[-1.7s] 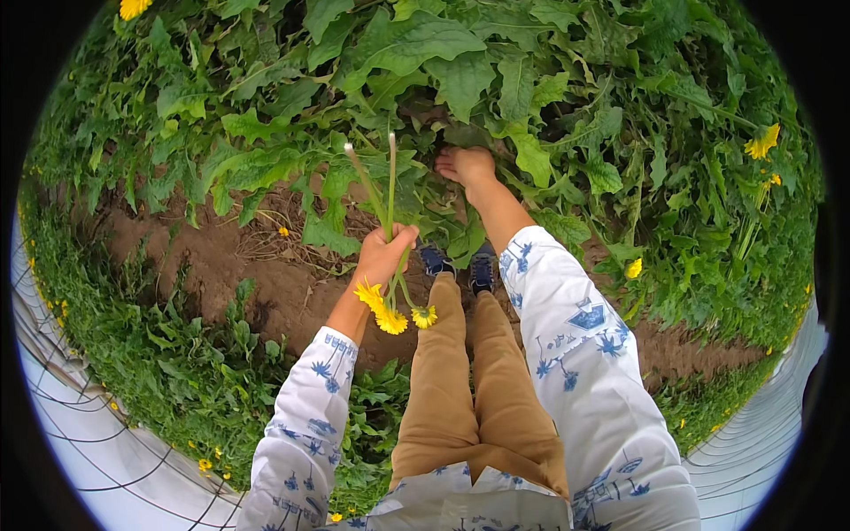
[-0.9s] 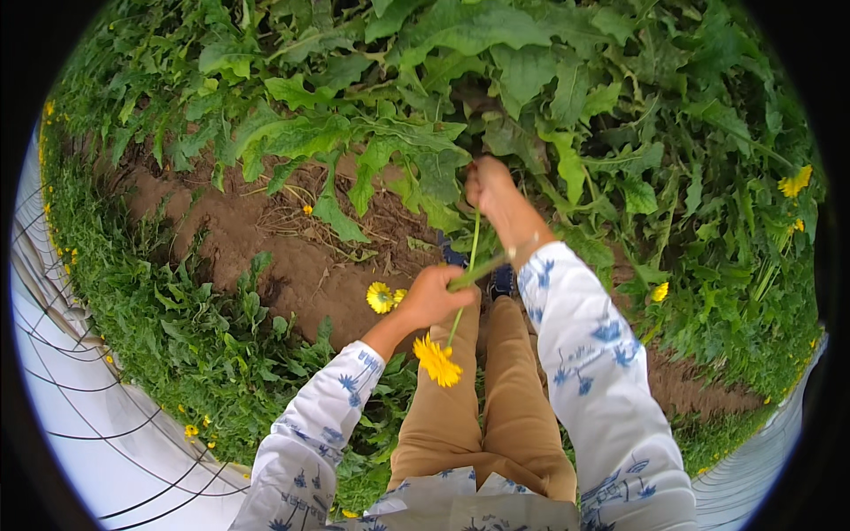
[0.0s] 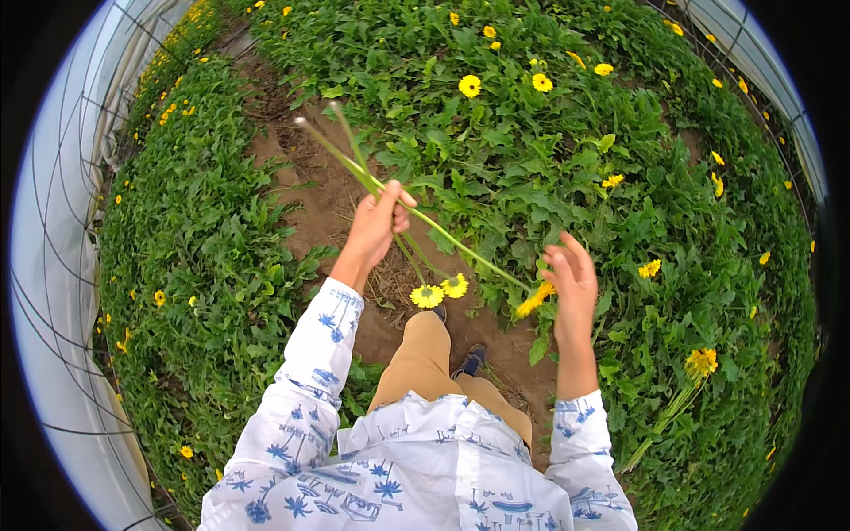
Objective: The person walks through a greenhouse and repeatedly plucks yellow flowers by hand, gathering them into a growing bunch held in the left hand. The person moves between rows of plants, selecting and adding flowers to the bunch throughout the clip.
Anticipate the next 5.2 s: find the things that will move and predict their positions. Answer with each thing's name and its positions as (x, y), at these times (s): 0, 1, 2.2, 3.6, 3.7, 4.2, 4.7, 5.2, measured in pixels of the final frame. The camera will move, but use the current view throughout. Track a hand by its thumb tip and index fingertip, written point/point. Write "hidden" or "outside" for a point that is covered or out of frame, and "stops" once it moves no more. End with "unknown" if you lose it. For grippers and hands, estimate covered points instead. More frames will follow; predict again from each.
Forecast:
bunch of yellow flowers: (388, 212) (255, 175) (285, 80) (410, 80) (410, 82) (412, 92) (378, 94) (322, 44)
yellow flower with stem: (469, 86) (469, 86) (469, 86) (463, 190) (462, 192) (439, 133) (377, 83) (315, 28)
left hand: (395, 184)/(408, 206) (227, 165)/(235, 173) (277, 69)/(278, 76) (418, 81)/(410, 84) unknown
right hand: (560, 253)/(563, 236) (348, 159)/(355, 150) (360, 95)/(368, 95) (495, 145)/(500, 150) (494, 146)/(498, 151) (465, 125)/(457, 130) (380, 101)/(379, 107) (327, 25)/(337, 16)

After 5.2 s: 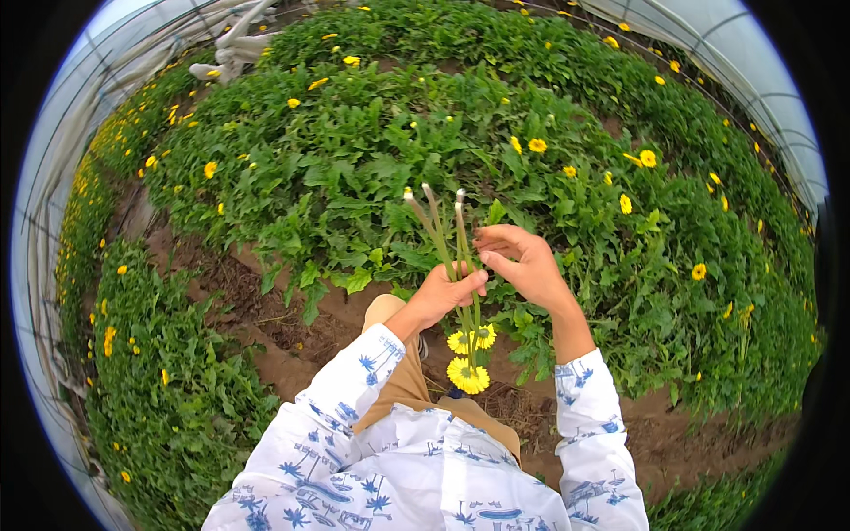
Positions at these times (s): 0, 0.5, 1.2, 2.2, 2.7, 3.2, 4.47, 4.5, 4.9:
bunch of yellow flowers: (460, 285) (325, 290) (182, 328) (165, 334) (147, 289) (146, 236) (157, 205) (160, 205) (175, 207)
yellow flower with thin curved stem: hidden (204, 175) (204, 175) (204, 175) (204, 175) (204, 175) (253, 202) (259, 205) (270, 245)
left hand: (482, 271)/(479, 285) (341, 273)/(344, 285) (164, 320)/(174, 315) (157, 331)/(156, 323) (136, 288)/(139, 282) (138, 231)/(140, 227) (158, 198)/(161, 198) (161, 198)/(164, 199) (178, 202)/(181, 203)
right hand: (487, 259)/(481, 228) (389, 177)/(382, 187) (304, 258)/(315, 239) (195, 250)/(197, 241) (180, 229)/(186, 223) (190, 208)/(199, 202) (246, 206)/(250, 206) (251, 208)/(256, 208) (272, 225)/(273, 227)

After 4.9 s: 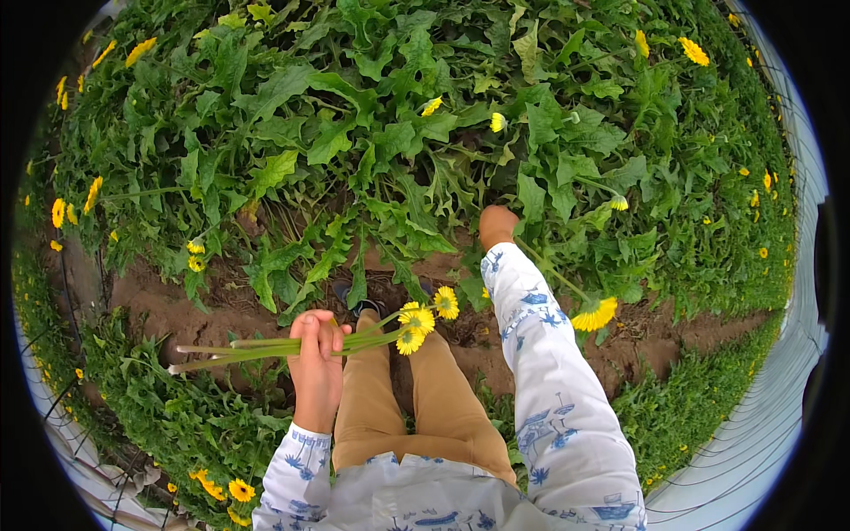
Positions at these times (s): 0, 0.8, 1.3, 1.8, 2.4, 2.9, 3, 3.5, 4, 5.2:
bunch of yellow flowers: (325, 345) (400, 380) (254, 464) (191, 498) (112, 445) (180, 422) (188, 417) (177, 396) (121, 353) (68, 335)
yellow flower with thin curved stem: (564, 283) (565, 329) (292, 446) (238, 499) (144, 406) (224, 370) (234, 370) (194, 357) (133, 331) (61, 328)
left hand: (309, 316)/(328, 316) (416, 340)/(436, 334) (303, 468)/(313, 447) (238, 511)/(253, 495) (70, 419)/(87, 412) (95, 419)/(102, 434) (103, 414)/(108, 430) (116, 406)/(120, 406) (92, 351)/(95, 351) (57, 312)/(62, 312)
right hand: (491, 219)/(493, 222) (565, 316)/(556, 324) outside/(276, 446) unknown

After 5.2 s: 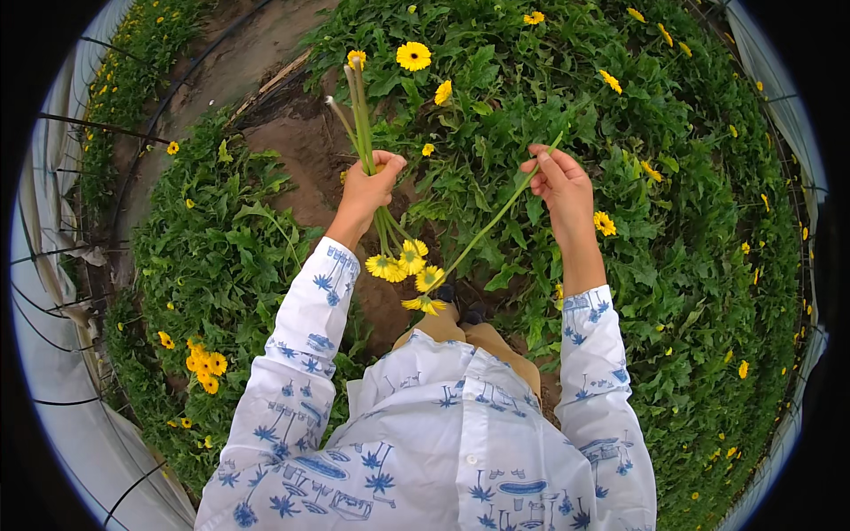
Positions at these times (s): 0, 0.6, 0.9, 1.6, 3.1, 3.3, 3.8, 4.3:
bunch of yellow flowers: (375, 186) (397, 185) (346, 226) (381, 265) (293, 145) (290, 126) (322, 137) (331, 145)
yellow flower with thin curved stem: (486, 230) (472, 230) (496, 215) (600, 276) (580, 276) stops
yellow flower with stem: (413, 56) (413, 56) (413, 56) (413, 56) (413, 56) (413, 56) (413, 56) (428, 65)
left hand: (400, 157)/(399, 165) (431, 162)/(432, 170) (354, 178)/(361, 183) (383, 214)/(389, 216) (291, 120)/(296, 122) (294, 105)/(297, 107) (326, 124)/(329, 124) (340, 133)/(343, 135)
right hand: (543, 154)/(529, 149) (572, 190)/(563, 186) (588, 206)/(580, 203) (656, 331)/(657, 335) (419, 140)/(418, 138) (397, 95)/(392, 91) (421, 98)/(424, 99) (419, 93)/(423, 91)

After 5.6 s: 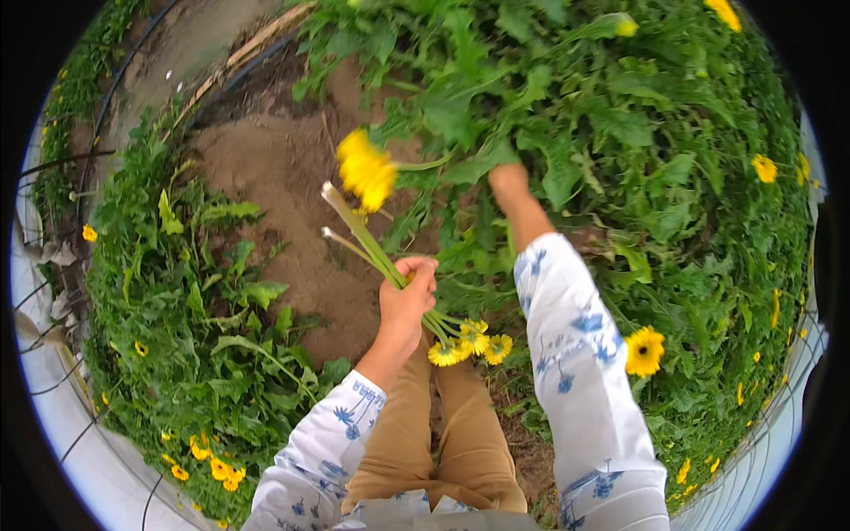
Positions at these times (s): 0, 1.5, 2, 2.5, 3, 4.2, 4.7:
bunch of yellow flowers: (409, 287) outside outside outside outside (643, 331) (626, 340)
yellow flower with stem: (776, 308) (776, 308) (776, 308) (776, 308) (776, 308) (776, 308) (693, 392)
left hand: (431, 267)/(434, 269) outside outside unknown

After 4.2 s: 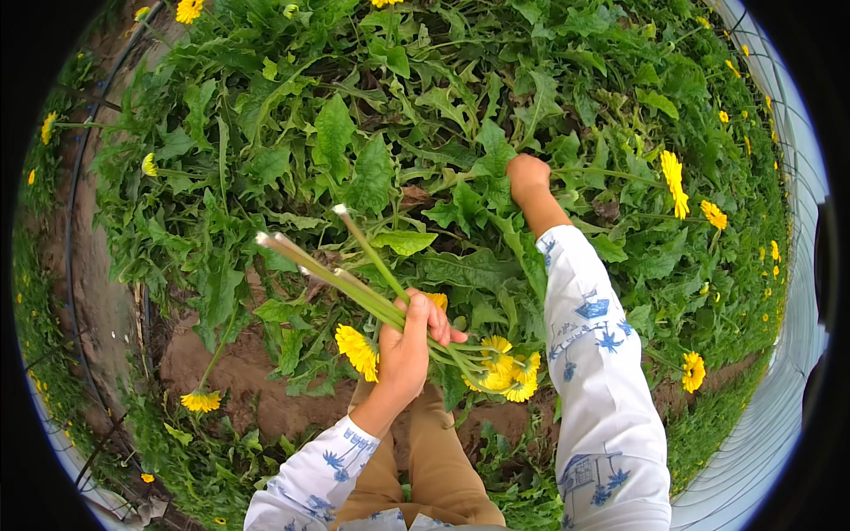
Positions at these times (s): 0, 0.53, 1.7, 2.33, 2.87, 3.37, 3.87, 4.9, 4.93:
bunch of yellow flowers: (412, 325) (414, 339) (461, 455) outside outside outside (189, 517) (260, 486) (264, 486)
yellow flower with stem: (637, 178) (607, 293) hidden hidden hidden hidden hidden hidden hidden
left hand: (418, 294)/(430, 323) (419, 313)/(430, 339) (492, 426)/(489, 443) outside outside outside (160, 514)/(176, 520) (232, 468)/(256, 483) (234, 467)/(258, 482)
right hand: (516, 173)/(515, 173) (495, 200)/(497, 201) (581, 430)/(587, 426) outside (484, 528)/(469, 503) (305, 501)/(286, 453) (162, 426)/(158, 391) (433, 268)/(414, 247) (438, 268)/(423, 250)

